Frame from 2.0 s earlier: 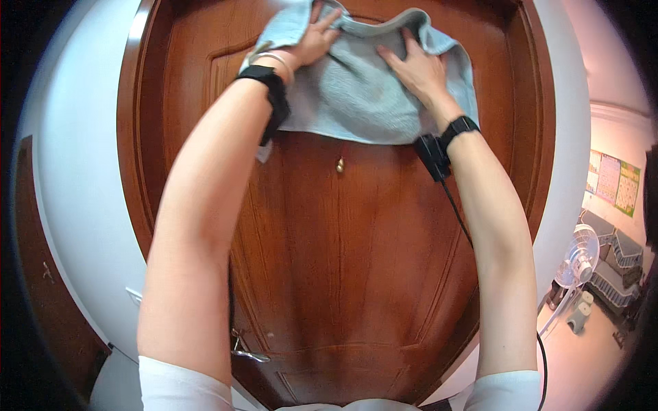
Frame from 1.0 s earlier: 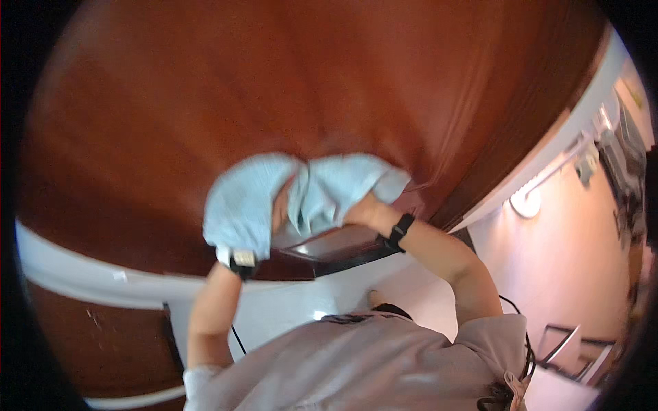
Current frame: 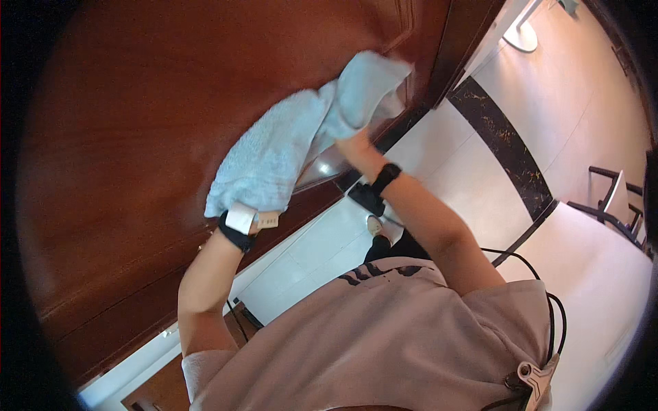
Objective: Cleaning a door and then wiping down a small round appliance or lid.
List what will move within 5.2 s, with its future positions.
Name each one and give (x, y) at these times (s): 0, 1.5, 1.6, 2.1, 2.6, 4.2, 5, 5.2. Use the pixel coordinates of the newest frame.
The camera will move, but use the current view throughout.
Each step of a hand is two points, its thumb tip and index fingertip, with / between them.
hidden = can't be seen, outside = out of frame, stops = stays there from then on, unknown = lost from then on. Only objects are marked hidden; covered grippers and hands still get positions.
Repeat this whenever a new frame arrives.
light blue towel: (303, 134) (275, 170) (269, 188) (248, 197) (135, 55) (320, 151) outside hidden
left hand: (289, 158)/(288, 130) (273, 191)/(275, 177) (264, 204)/(263, 192) (236, 220)/(225, 213) (200, 150)/(178, 157) (327, 136)/(307, 143) outside/(212, 4) unknown
right hand: (320, 110)/(337, 86) (331, 110)/(339, 103) (310, 139)/(311, 135) (278, 154)/(281, 149) unknown

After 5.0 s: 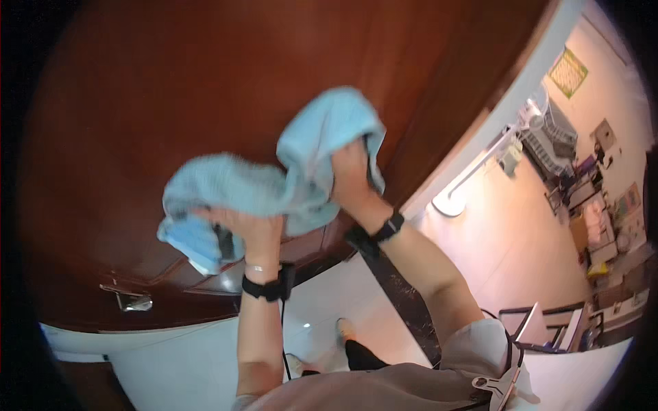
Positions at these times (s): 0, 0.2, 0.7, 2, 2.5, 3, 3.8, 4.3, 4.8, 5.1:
light blue towel: (283, 180) (328, 88) (295, 240) hidden outside (428, 92) (332, 257) (331, 266) (356, 229) (387, 167)
left hand: (274, 184)/(230, 171) (348, 73)/(352, 35) (304, 243)/(311, 225) unknown
right hand: (312, 167)/(308, 141) (373, 48)/(387, 26) (321, 228)/(325, 220) unknown

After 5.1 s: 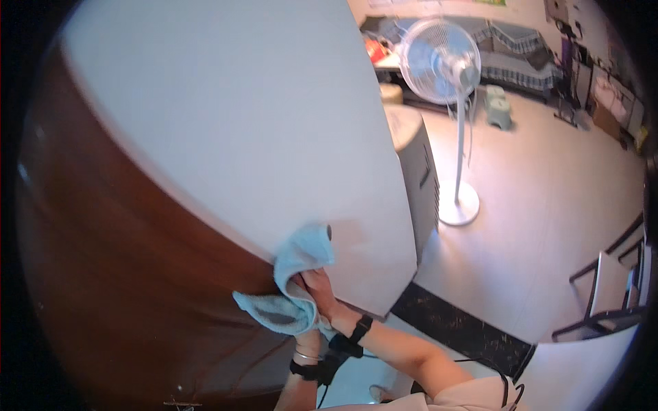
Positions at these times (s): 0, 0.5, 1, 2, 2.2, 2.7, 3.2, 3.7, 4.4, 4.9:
light blue towel: (293, 283) (168, 122) (350, 271) (326, 149) (315, 94) (389, 210) (365, 176) (355, 174) (325, 121) (369, 135)
left hand: (304, 298)/(283, 288) (137, 36)/(127, 7) (350, 260)/(351, 245) unknown
right hand: (293, 273)/(294, 256) (209, 4)/outside (362, 239)/(366, 238) unknown

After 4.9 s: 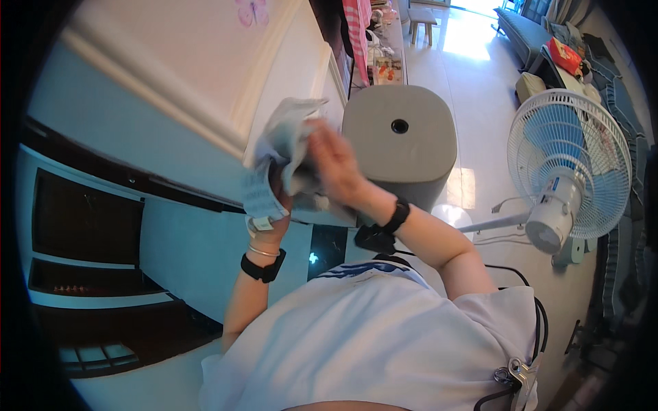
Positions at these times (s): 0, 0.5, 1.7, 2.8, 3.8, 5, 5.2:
light blue towel: (283, 159) (306, 213) (335, 236) (355, 152) (376, 108) (379, 126) (387, 157)
left hand: (286, 185)/(281, 172) (295, 208)/(297, 202) (318, 227)/(332, 216) (362, 150)/(356, 126) (375, 110)/(352, 93) (373, 162)/(355, 142) (383, 189)/(375, 166)
right hand: (311, 133)/(298, 127) (315, 208)/(319, 190) (353, 187)/(347, 181) (432, 108)/(428, 103) (377, 104)/(381, 87) (365, 143)/(362, 121) (390, 174)/(389, 153)

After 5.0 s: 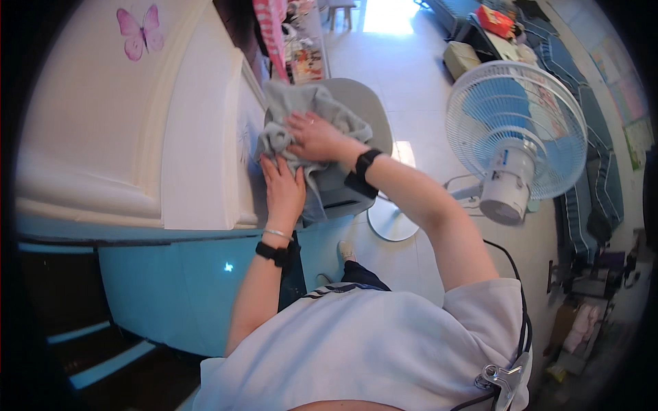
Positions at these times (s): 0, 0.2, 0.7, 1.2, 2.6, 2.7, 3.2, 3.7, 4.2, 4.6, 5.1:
light blue towel: (303, 128) (317, 160) (404, 158) (395, 145) (379, 327) (338, 323) (332, 333) (362, 352) (336, 341) (348, 268) (360, 223)
gray rounded stackable stool: (339, 139) (339, 139) (339, 139) (324, 135) outside outside (342, 381) (358, 382) (349, 410) hidden hidden
left hand: (304, 168)/(280, 151) (320, 194)/(306, 172) (301, 153)/(290, 141) (259, 160)/(274, 155) outside outside (356, 390)/(358, 385) (368, 391)/(367, 398) (330, 349)/(328, 338) (319, 291)/(314, 277) (353, 202)/(347, 200)
right hand: (291, 149)/(284, 125) (324, 177)/(318, 155) (439, 132)/(427, 127) (390, 116)/(378, 129) (374, 336)/(348, 313) (322, 328)/(310, 313) (326, 340)/(327, 335) (362, 359)/(358, 351) (340, 353)/(331, 344) (386, 249)/(377, 241) (360, 234)/(350, 202)

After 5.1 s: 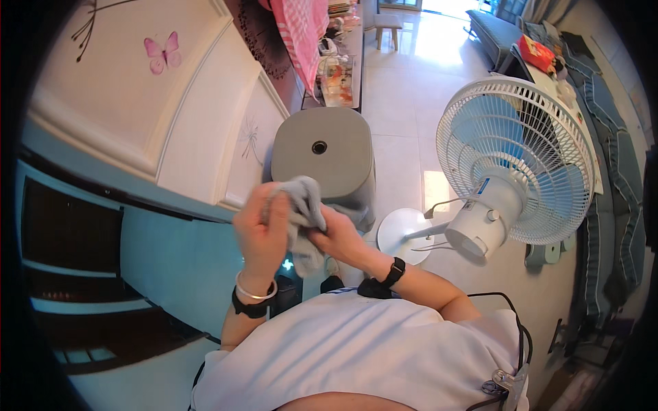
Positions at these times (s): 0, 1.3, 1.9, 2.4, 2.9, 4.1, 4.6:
light blue towel: (301, 218) (326, 145) (333, 158) (324, 151) (324, 156) hidden hidden
gray rounded stackable stool: (322, 154) (322, 154) (322, 154) (322, 154) (322, 154) (322, 134) (306, 239)
left hand: (275, 192)/(277, 191) (321, 135)/(313, 119) (299, 154)/(287, 140) (348, 183)/(344, 160) (331, 159)/(322, 141) (239, 131)/(257, 131) (196, 301)/(215, 280)
right hand: (314, 233)/(310, 203) (328, 130)/(333, 115) (307, 148)/(305, 133) (356, 186)/(371, 165) (374, 140)/(371, 132) (395, 133)/(389, 147) (459, 226)/(450, 206)

